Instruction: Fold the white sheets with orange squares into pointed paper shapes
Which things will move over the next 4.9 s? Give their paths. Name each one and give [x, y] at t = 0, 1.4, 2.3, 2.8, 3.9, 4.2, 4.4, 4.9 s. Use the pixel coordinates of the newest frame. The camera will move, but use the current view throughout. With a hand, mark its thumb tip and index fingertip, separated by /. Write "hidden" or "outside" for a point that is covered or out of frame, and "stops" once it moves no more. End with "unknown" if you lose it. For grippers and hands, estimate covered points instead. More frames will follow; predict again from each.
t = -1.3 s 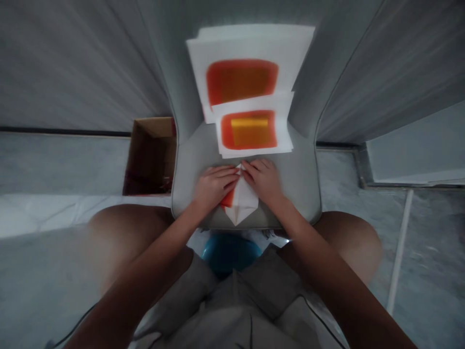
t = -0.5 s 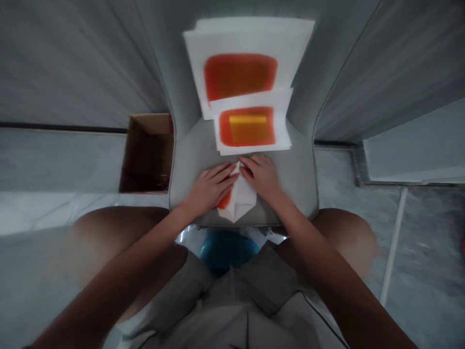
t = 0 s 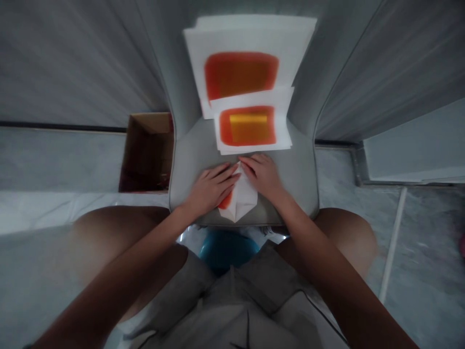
left hand: [231, 186]/[240, 176] [230, 186]/[239, 176] [230, 186]/[239, 175] [230, 186]/[238, 174] [227, 190]/[235, 179] [224, 179]/[225, 166] [223, 175]/[225, 171] [221, 176]/[226, 175]

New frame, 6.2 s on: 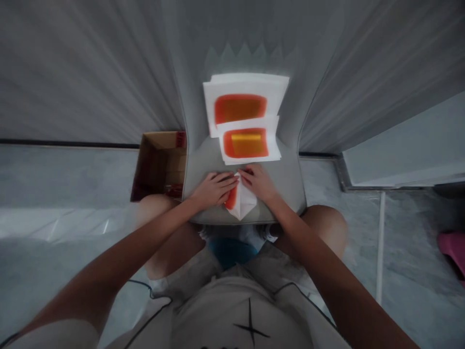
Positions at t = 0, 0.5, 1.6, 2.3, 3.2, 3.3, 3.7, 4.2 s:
left hand: [229, 193]/[241, 184] [229, 192]/[240, 184] [230, 192]/[239, 185] [231, 195]/[238, 182] [233, 173]/[228, 175] [234, 175]/[229, 176] [235, 178]/[231, 179] [239, 172]/[237, 177]
right hand: [242, 177]/[235, 171] [242, 177]/[236, 172] [242, 177]/[236, 171] [242, 177]/[236, 173] [242, 176]/[238, 164] [244, 174]/[240, 165] [245, 182]/[249, 179] [242, 180]/[246, 182]

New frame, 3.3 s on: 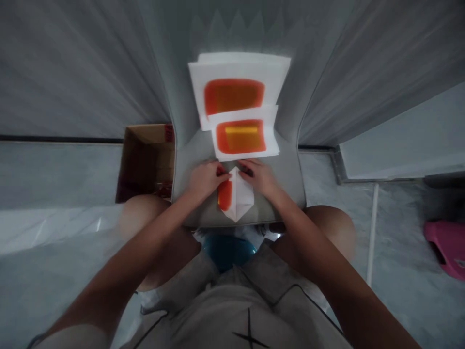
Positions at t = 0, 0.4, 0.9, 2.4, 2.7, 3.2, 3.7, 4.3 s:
folded white and orange paper: [235, 194] [236, 195] [235, 194] [240, 189] [243, 186] [243, 181] [247, 179] [246, 191]
left hand: [229, 173]/[223, 174] [230, 176]/[225, 176] [234, 170]/[232, 175] [236, 166]/[231, 164] [236, 168]/[232, 172] [233, 165]/[230, 171] [234, 164]/[231, 171] [239, 171]/[235, 176]
right hand: [240, 171]/[235, 161] [241, 180]/[246, 177] [238, 179]/[242, 181] [241, 165]/[241, 174] [244, 161]/[245, 168] [247, 156]/[245, 163] [250, 153]/[250, 163] [240, 169]/[243, 177]

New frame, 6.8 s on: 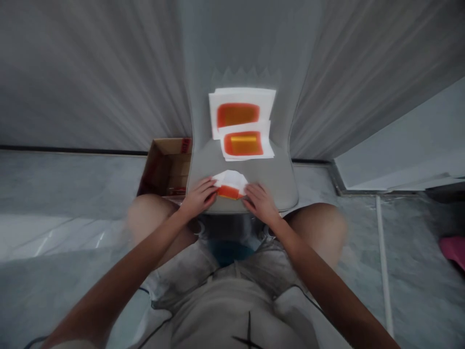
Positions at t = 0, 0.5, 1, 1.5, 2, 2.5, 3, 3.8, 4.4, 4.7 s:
folded white and orange paper: [230, 185] [233, 193] [235, 198] [235, 198] [236, 197] [237, 191] [238, 192] [237, 196] stops
left hand: [214, 194]/[219, 189] [216, 210]/[223, 200] [217, 214]/[224, 203] [221, 213]/[227, 205] [217, 204]/[223, 201] [222, 191]/[224, 187] [222, 195]/[231, 187] [223, 207]/[236, 200] [224, 215]/[234, 204] [224, 215]/[234, 204]
right hand: [244, 200]/[241, 191] [247, 214]/[245, 199] [249, 212]/[246, 204] [250, 214]/[244, 209] [254, 208]/[247, 205] [255, 197]/[250, 186] [257, 201]/[251, 187] [252, 207]/[244, 194] [244, 216]/[244, 197] [225, 219]/[229, 199]

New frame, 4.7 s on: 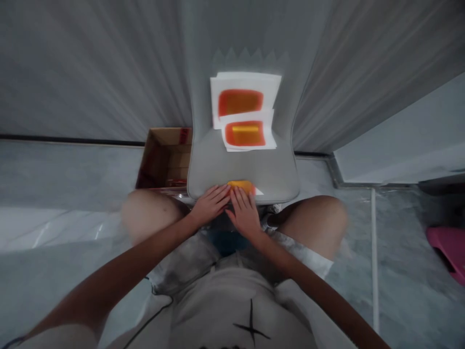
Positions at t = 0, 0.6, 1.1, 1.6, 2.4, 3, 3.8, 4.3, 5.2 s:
folded white and orange paper: [240, 188] [241, 189] [240, 189] [242, 186] [235, 148] [231, 150] [229, 154] [229, 153] [233, 146]
left hand: [226, 205]/[235, 195] [227, 194]/[230, 188] [232, 191]/[228, 183] [233, 185]/[230, 186] [238, 149]/[235, 159] [232, 150]/[231, 158] [229, 147]/[228, 152] [222, 142]/[225, 151] [237, 155]/[234, 159]
right hand: [227, 209]/[230, 190] [251, 200]/[254, 188] [247, 191]/[252, 190] [251, 187]/[250, 188] [248, 149]/[242, 152] [239, 158]/[236, 160] [237, 158]/[234, 160] [238, 157]/[234, 159] [241, 153]/[239, 157]

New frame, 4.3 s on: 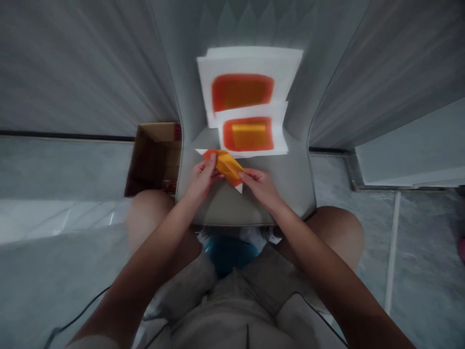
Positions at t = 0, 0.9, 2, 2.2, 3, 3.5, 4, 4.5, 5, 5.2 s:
folded white and orange paper: [226, 166] [232, 156] [239, 159] [241, 161] [253, 164] [254, 166] [256, 167] [257, 170] stops
left hand: [216, 153]/[222, 161] [236, 169]/[233, 171] [239, 183]/[237, 185] [240, 181]/[238, 184] [236, 165]/[237, 173] [232, 162]/[235, 174] [227, 159]/[231, 168] [224, 157]/[226, 168] [235, 161]/[236, 171] [238, 164]/[237, 175]
right hand: [238, 172]/[233, 172] [242, 166]/[240, 168] [241, 169]/[241, 172] [240, 171]/[241, 176] stops

